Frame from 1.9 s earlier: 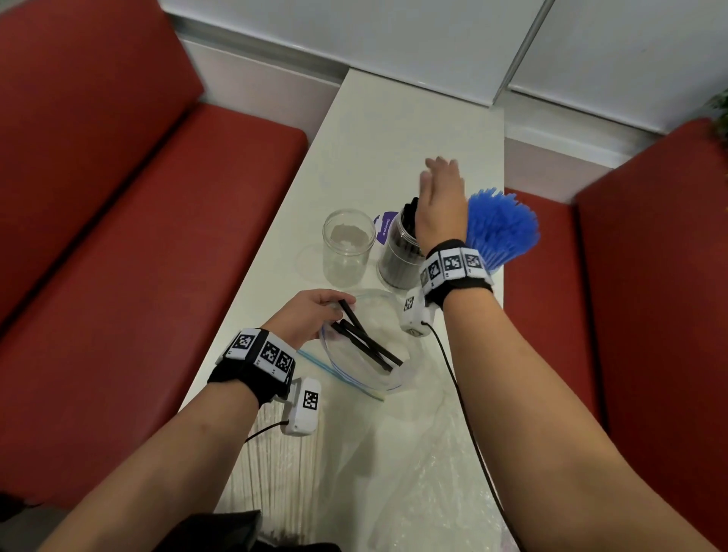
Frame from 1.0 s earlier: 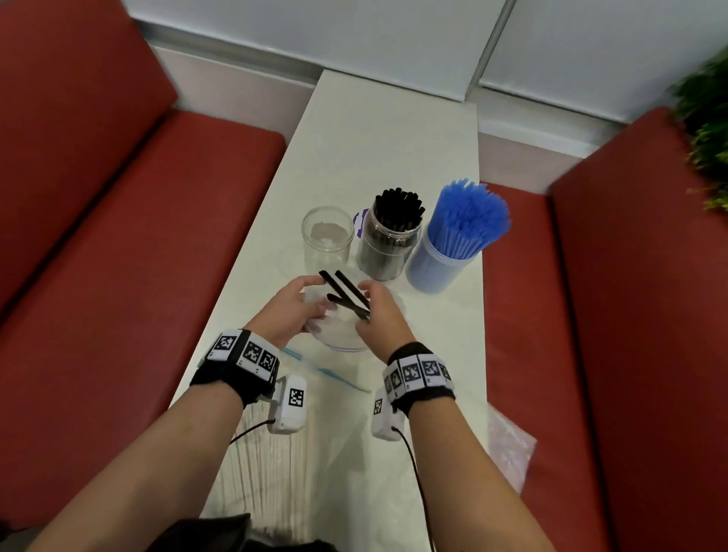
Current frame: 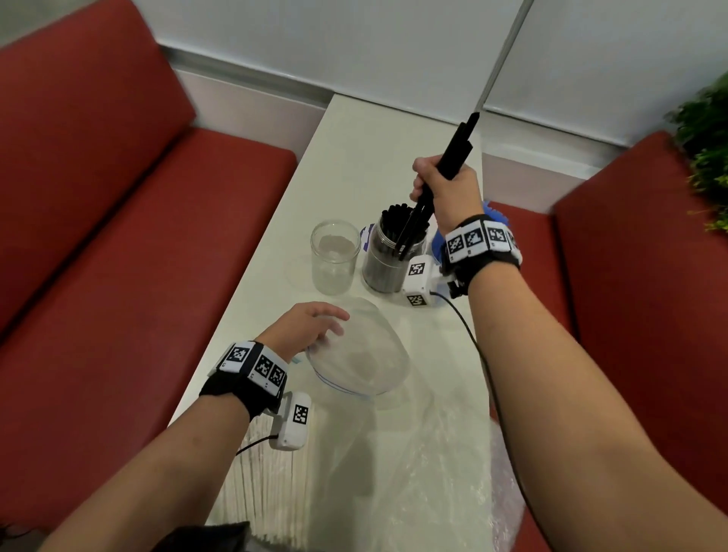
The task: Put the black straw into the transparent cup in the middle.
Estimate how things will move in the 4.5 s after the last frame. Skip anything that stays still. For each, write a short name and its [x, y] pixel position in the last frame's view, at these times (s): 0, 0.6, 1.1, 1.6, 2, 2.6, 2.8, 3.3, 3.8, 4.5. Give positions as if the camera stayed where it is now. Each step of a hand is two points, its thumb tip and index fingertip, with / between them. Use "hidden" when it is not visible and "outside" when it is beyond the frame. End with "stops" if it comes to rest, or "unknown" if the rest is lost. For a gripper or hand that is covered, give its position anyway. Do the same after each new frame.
bunch of black straws: [438, 182] [440, 156] [440, 159] [434, 176] [427, 177] [436, 166] [421, 184] [427, 184] [404, 167] [374, 164]
clear zip bag with white label: [358, 351] [357, 332] [357, 335] [352, 344] [352, 342] [350, 342] [350, 343] [366, 337] stops
left hand: [326, 326]/[346, 318] [332, 312]/[346, 309] [336, 317]/[340, 305] [336, 305]/[344, 315] [340, 306]/[346, 316] [339, 306]/[345, 314] [339, 308]/[344, 315] [376, 217]/[378, 211] [417, 142]/[418, 148] [370, 127]/[374, 133]
right hand: [416, 167]/[417, 171] [416, 151]/[420, 156] [411, 168]/[415, 170] [403, 194]/[404, 194] [397, 208]/[394, 202] [410, 190]/[404, 182] [400, 211]/[392, 203] [403, 208]/[397, 202] [400, 225]/[410, 195] [375, 229]/[393, 214]

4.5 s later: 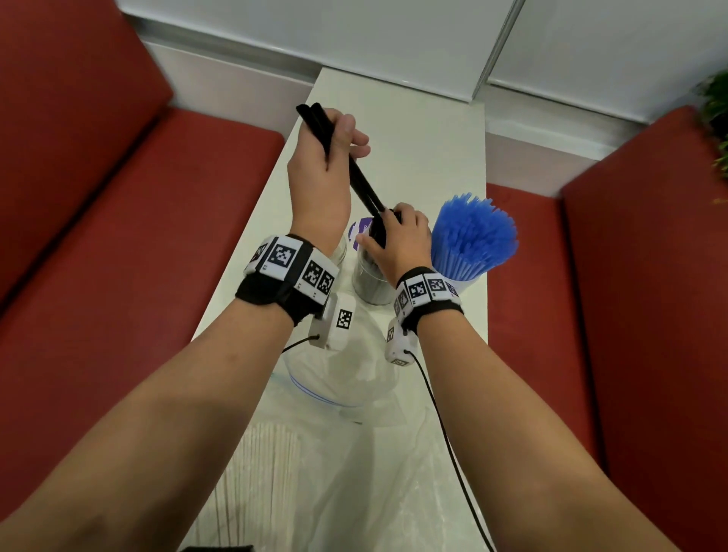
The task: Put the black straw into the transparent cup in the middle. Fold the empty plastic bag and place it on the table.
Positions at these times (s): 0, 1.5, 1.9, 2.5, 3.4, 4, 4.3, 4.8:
bunch of black straws: [348, 167] [357, 205] [366, 206] hidden hidden hidden hidden hidden
clear zip bag with white label: [344, 370] [344, 370] [344, 370] [344, 370] [335, 371] [325, 393] [318, 399] [333, 390]
left hand: [344, 120]/[348, 128] [347, 157]/[354, 175] [371, 166]/[374, 163] [370, 247]/[362, 209] [276, 348]/[280, 343] [252, 322]/[251, 319] [248, 339]/[244, 307] [343, 328]/[353, 313]
right hand: [360, 234]/[382, 214] [380, 215]/[379, 209] [384, 214]/[376, 215] [359, 211]/[363, 198] [389, 350]/[376, 357] [443, 397]/[412, 357] [446, 383]/[412, 369] [382, 343]/[467, 286]

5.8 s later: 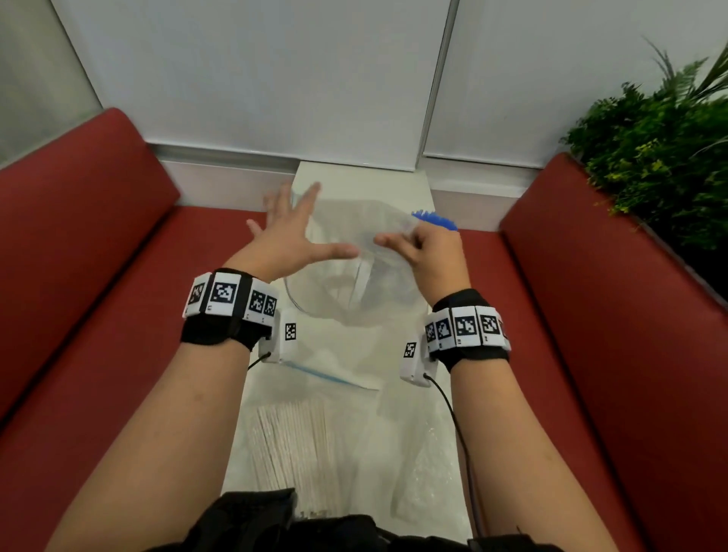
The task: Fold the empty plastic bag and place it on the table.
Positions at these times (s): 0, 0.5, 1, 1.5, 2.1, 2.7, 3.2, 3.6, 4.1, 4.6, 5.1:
clear zip bag with white label: [355, 262] [340, 271] [339, 259] [350, 284] [363, 273] [372, 270] [384, 272] [365, 254] [364, 261] [362, 290] [369, 308]
left hand: [358, 253]/[321, 187] [309, 177]/[318, 200] [282, 180]/[298, 189] [352, 212]/[350, 218] [292, 174]/[291, 187] [314, 190]/[307, 211] [319, 183]/[318, 195] [292, 162]/[304, 172] [283, 205]/[311, 242] [295, 222]/[299, 231] [387, 259]/[396, 261]
right hand: [378, 235]/[410, 256] [419, 266]/[425, 273] [382, 260]/[391, 257] [371, 259]/[371, 241] [453, 253]/[456, 242] [475, 237]/[469, 244] [494, 232]/[475, 240] [432, 270]/[419, 246] [433, 241]/[430, 234] [435, 284]/[439, 274] [411, 320]/[407, 303]

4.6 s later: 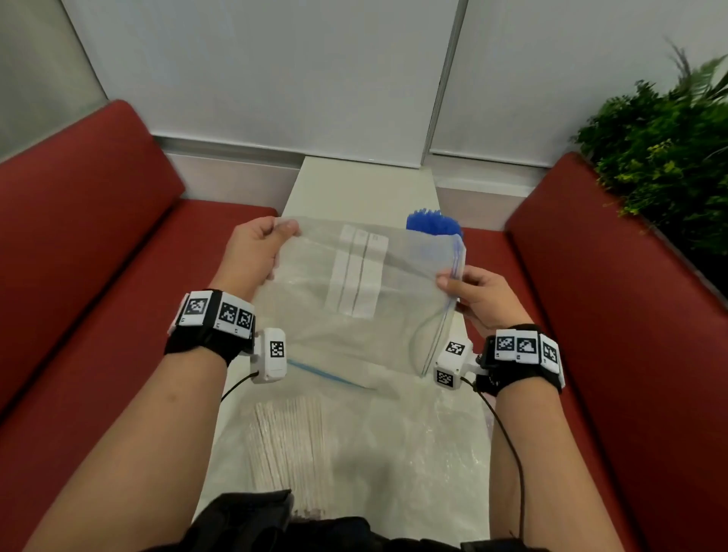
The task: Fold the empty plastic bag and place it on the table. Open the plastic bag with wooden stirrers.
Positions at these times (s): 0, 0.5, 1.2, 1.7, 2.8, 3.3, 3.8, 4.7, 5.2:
clear zip bag with white label: [359, 290] [366, 309] [398, 273] [378, 308] [448, 280] [463, 438] [419, 413] [429, 405] [429, 405]
left hand: [293, 219]/[297, 229] [384, 260]/[394, 262] [336, 253]/[345, 248] [307, 259]/[322, 250] [429, 285]/[417, 264] [436, 445]/[422, 418] [393, 414]/[381, 402] [292, 351]/[292, 380] [301, 409]/[296, 405]
right hand: [435, 286]/[439, 275] [409, 321]/[405, 304] [445, 286]/[439, 275] [450, 310]/[449, 306] [453, 289]/[451, 283] [473, 458]/[510, 431] [435, 425]/[441, 396] [314, 368]/[315, 368] [334, 395]/[335, 376]

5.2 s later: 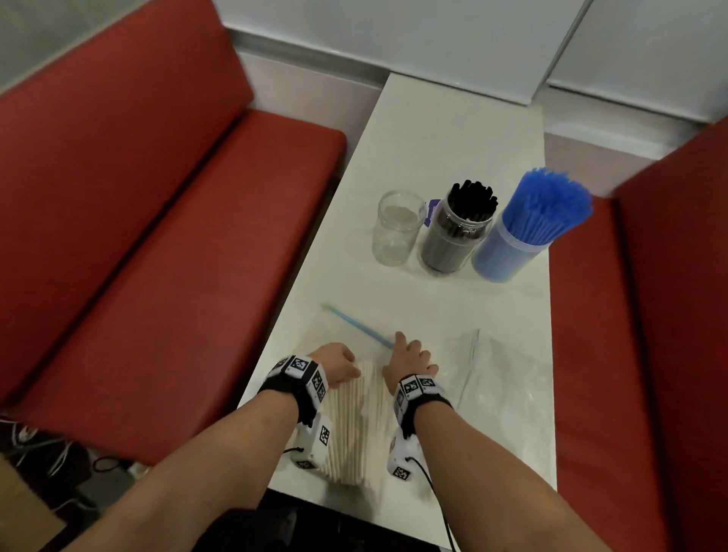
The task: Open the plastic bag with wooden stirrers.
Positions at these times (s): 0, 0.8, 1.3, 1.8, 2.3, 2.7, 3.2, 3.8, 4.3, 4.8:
zip bag of wooden stirrers: [350, 410] [354, 337] [391, 328] [399, 324] [396, 310] [393, 319] [392, 316] [382, 293] [387, 302] [381, 309]
left hand: [360, 374]/[354, 367] [378, 264]/[375, 274] [396, 267]/[398, 279] [364, 300]/[350, 295] [350, 261]/[370, 272] [398, 284]/[395, 258] [415, 301]/[426, 252] [356, 235]/[364, 267] [359, 269]/[366, 285] [356, 296]/[375, 276]
right hand: [394, 364]/[396, 343] [366, 293]/[376, 289] [403, 277]/[402, 290] [442, 319]/[449, 316] [436, 282]/[417, 293] [425, 283]/[411, 286] [438, 274]/[432, 274] [419, 290]/[412, 296] [419, 291]/[413, 316] [411, 299]/[397, 310]

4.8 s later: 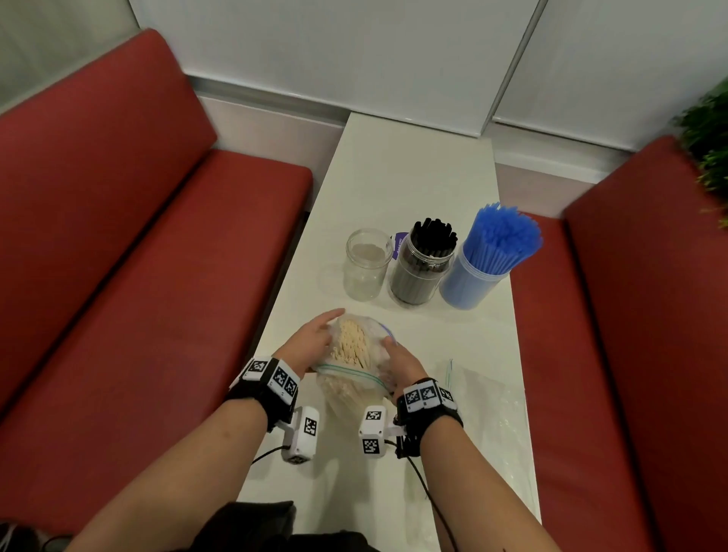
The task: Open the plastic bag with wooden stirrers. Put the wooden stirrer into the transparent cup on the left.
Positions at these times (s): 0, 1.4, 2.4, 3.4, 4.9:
zip bag of wooden stirrers: [354, 353] [354, 340] [352, 345] [341, 356] [333, 339]
left hand: [329, 339]/[347, 316] [338, 346]/[347, 333] [336, 365]/[335, 334] [313, 325]/[327, 330] [310, 305]/[327, 314]
right hand: [383, 336]/[371, 348] [374, 376]/[381, 340] [381, 390]/[384, 350] [391, 369]/[389, 352] [349, 343]/[351, 335]

